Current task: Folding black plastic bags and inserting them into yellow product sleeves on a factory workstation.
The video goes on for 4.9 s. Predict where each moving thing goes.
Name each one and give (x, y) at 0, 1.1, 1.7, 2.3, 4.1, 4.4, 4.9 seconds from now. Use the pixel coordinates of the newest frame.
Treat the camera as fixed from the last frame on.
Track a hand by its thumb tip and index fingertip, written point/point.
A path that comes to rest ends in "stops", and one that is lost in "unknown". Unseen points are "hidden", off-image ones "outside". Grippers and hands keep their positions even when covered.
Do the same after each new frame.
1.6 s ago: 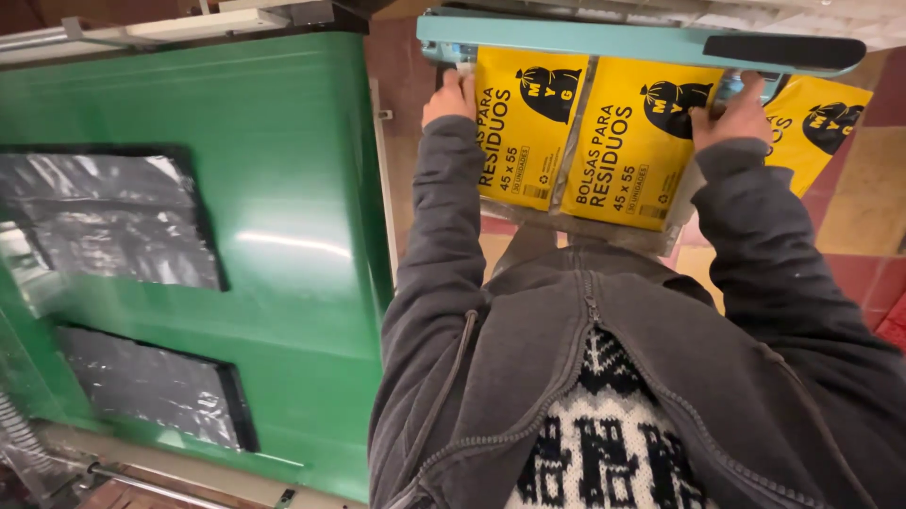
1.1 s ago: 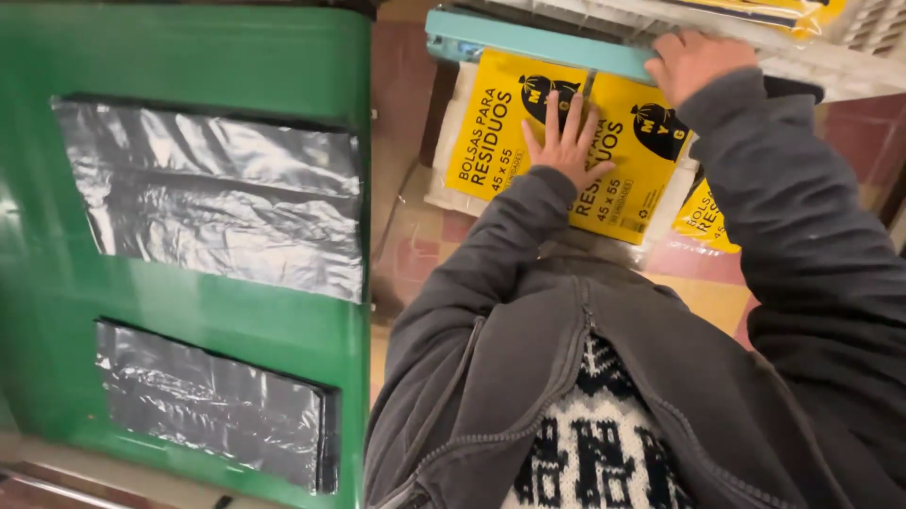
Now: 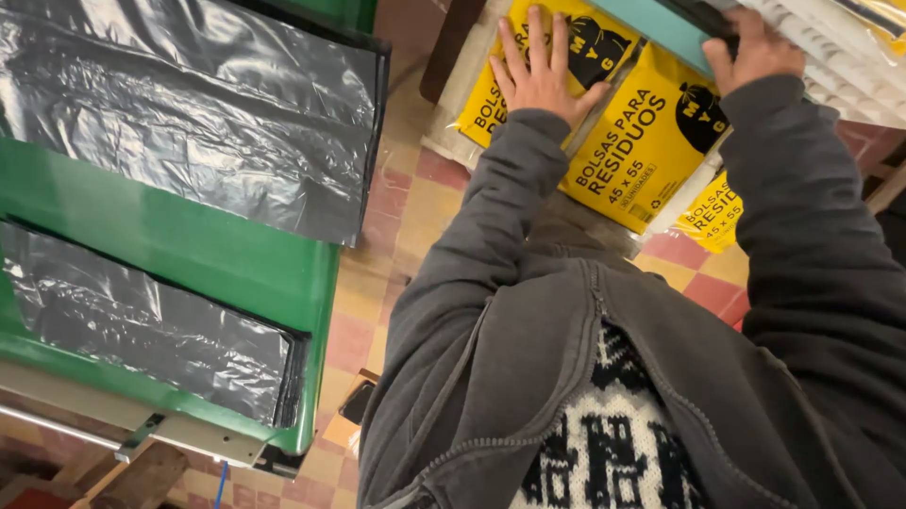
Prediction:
yellow pack of trash bags: (538, 78) (539, 73) (545, 65) (568, 77) hidden hidden hidden
yellow pack of trash bags: (644, 139) (676, 129) (669, 131) (667, 130) hidden hidden hidden
teal heat sealer arm: (662, 23) (694, 25) outside stops
stack of black plastic bags: (191, 113) (191, 113) (191, 113) (191, 113) (224, 106) (243, 86) (186, 215)
left hand: (607, 80)/(560, 9) (672, 139)/(658, 75) (619, 159)/(621, 99) (558, 50)/(533, 24) (374, 240)/(335, 218) (331, 216)/(302, 194) (291, 272)/(271, 257)
right hand: (719, 50)/(736, 26) (723, 36)/(740, 20) (734, 18)/outside (705, 127)/(744, 122) outside outside (195, 123)/(253, 122)

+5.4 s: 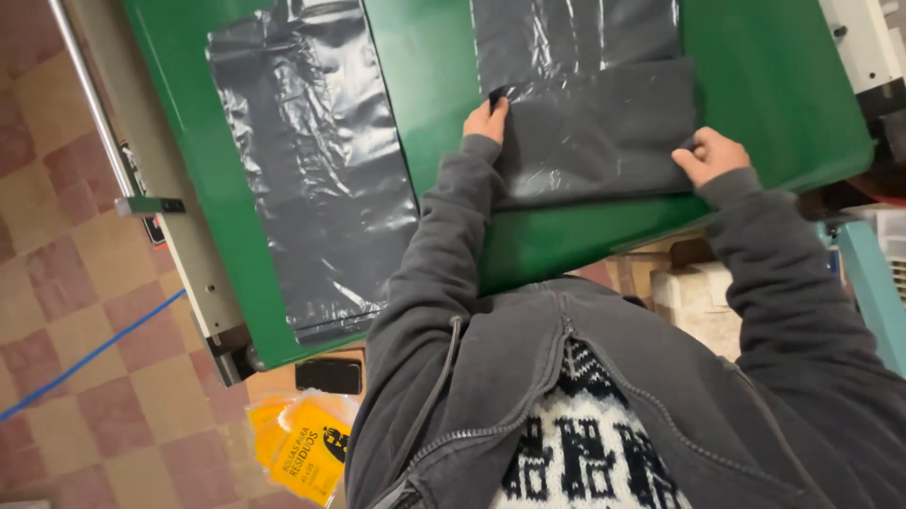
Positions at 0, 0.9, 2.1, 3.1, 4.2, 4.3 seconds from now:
stack of black plastic bags: (592, 106) (582, 80) (571, 142) (626, 145) (593, 148) (593, 148)
stack of black plastic bags: (314, 167) (314, 167) (314, 167) (314, 167) (363, 228) (359, 223)
left hand: (505, 97)/(501, 102) (498, 87)/(487, 99) (563, 174)/(535, 112) (564, 143)/(549, 140) (326, 309)/(318, 299) (329, 312)/(324, 311)

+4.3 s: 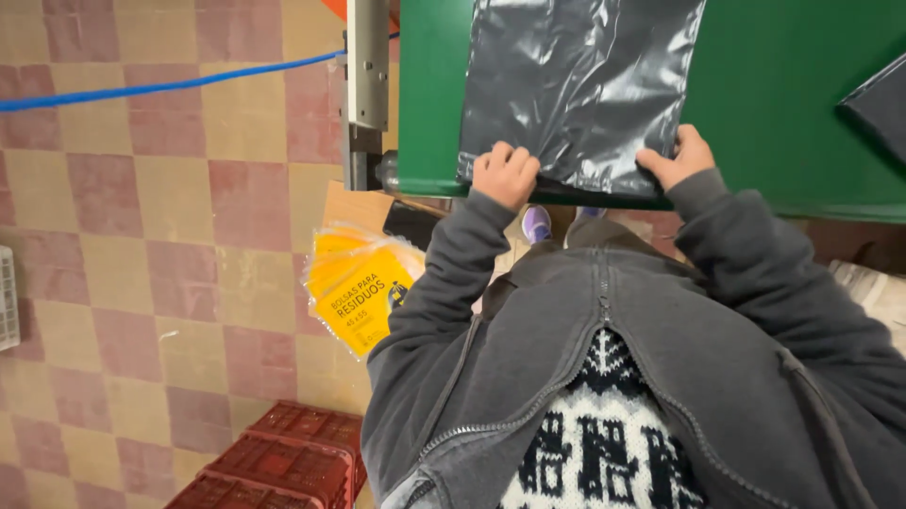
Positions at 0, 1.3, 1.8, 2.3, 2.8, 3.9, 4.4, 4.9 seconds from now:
stack of black plastic bags: (580, 85) (603, 25) (607, 75) (622, 56) (649, 89) (728, 69) (715, 93) (703, 114)
yellow printed product sleeve: (365, 300) (365, 300) (365, 300) (365, 300) (365, 300) (365, 300) (382, 320) (369, 300)
left hand: (528, 172)/(531, 167) outside (513, 5)/(501, 22) (543, 30)/outside (630, 153)/(631, 142) (692, 78)/(674, 56) (418, 289)/(401, 293) (382, 273)/(387, 273)
right hand: (640, 152)/(655, 134) outside outside (729, 87)/(731, 50) (635, 162)/(626, 129) (744, 61)/(741, 39) unknown

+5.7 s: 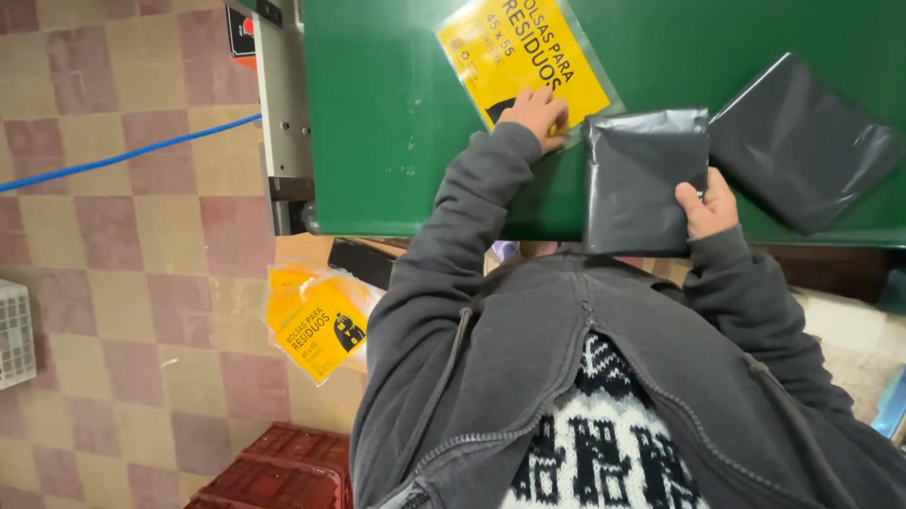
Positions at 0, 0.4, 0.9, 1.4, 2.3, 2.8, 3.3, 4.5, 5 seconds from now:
stack of black plastic bags: (803, 141) (803, 141) (803, 141) (803, 141) hidden hidden (801, 151) (704, 228) (652, 207)
stack of black plastic bags: (644, 181) (623, 183) (573, 190) (565, 176) hidden hidden hidden hidden hidden
yellow printed product sleeve: (524, 64) (525, 59) (520, 57) (520, 52) (484, 127) (466, 161) stops
yellow printed product sleeve: (326, 331) (326, 331) (326, 331) (326, 331) (326, 331) (328, 328) (326, 321) (663, 65) (665, 58)
left hand: (563, 136)/(559, 121) (569, 114)/(561, 102) (585, 109)/(588, 97) (516, 140)/(501, 131) (428, 193)/(443, 200) (367, 302)/(348, 306) (345, 299)/(349, 305) (690, 132)/(686, 126) (721, 142)/(718, 111)
right hand: (677, 188)/(677, 167) (651, 190)/(656, 174) (589, 171)/(604, 156) (599, 122)/(608, 110) (557, 159)/(566, 163) unknown

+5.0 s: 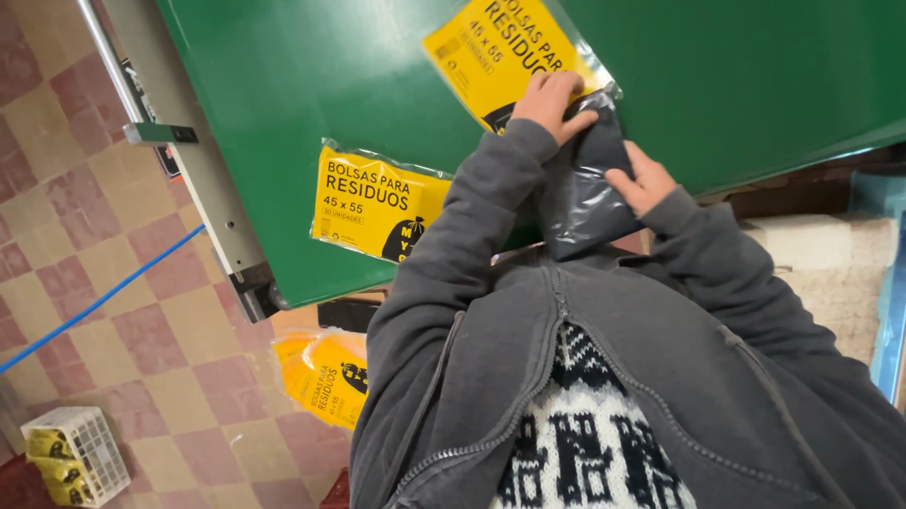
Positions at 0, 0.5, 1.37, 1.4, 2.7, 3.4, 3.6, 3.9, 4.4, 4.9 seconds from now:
stack of black plastic bags: (587, 177) (557, 169) hidden hidden hidden hidden hidden hidden hidden hidden
yellow printed product sleeve: (379, 206) (379, 206) (379, 206) (379, 206) hidden hidden hidden (687, 358) (743, 326) (777, 317)
yellow printed product sleeve: (510, 59) (518, 59) (406, 121) (380, 128) (365, 205) (468, 302) (620, 370) (717, 370) (770, 359) (762, 388)
left hand: (592, 115)/(579, 88) (498, 143)/(481, 132) (354, 206)/(330, 196) (330, 223)/(301, 212) (395, 211)/(317, 184) (448, 273)/(436, 235) (566, 331)/(578, 307) (712, 339)/(727, 329) (821, 309)/(803, 295) (864, 279)/(844, 263)
right hand: (610, 172)/(611, 141) (604, 97)/(604, 99) (481, 54)/(485, 70) (458, 49)/(461, 71) (439, 174)/(448, 170) (394, 346)/(377, 342) (560, 437)/(549, 428) (803, 420)/(826, 402) (823, 392)/(827, 384) (807, 422)/(815, 426)

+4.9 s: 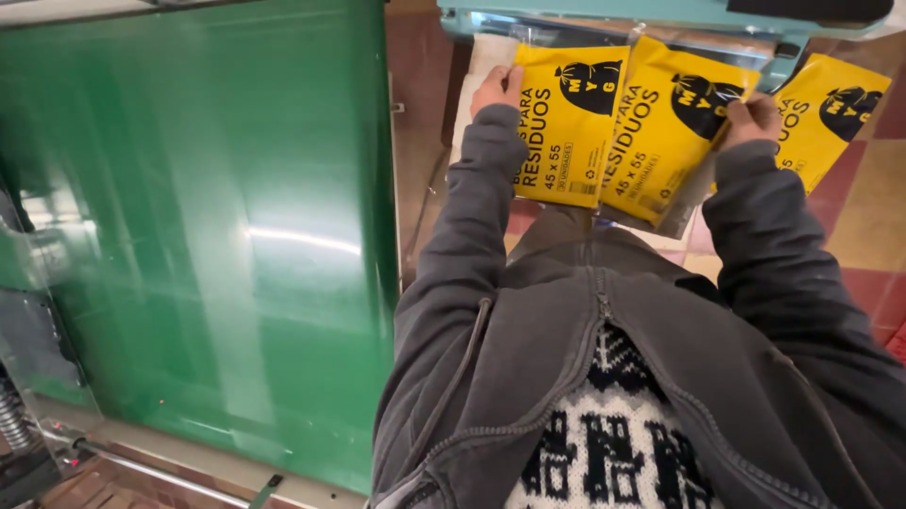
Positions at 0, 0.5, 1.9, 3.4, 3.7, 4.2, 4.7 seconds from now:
teal heat sealer arm: (665, 9) (665, 9) (665, 9) outside outside (587, 23) (593, 17)
yellow printed product sleeve: (563, 124) (562, 124) (547, 92) (506, 98) (495, 101) (507, 98) (516, 98)
yellow printed product sleeve: (672, 134) (674, 139) (660, 103) (612, 120) (612, 120) (612, 120) (621, 116)
left hand: (521, 65)/(513, 69) (521, 55)/(512, 57) (588, 86)/(564, 48) (560, 94)/(506, 62) (542, 115)/(481, 79) (546, 147)/(481, 126) (671, 161)/(653, 91)
right hand: (735, 98)/(743, 92) (747, 97)/(763, 85) (722, 66)/(725, 56) (680, 5)/outside (668, 7)/outside (635, 33)/(655, 9) (641, 27)/(662, 4)

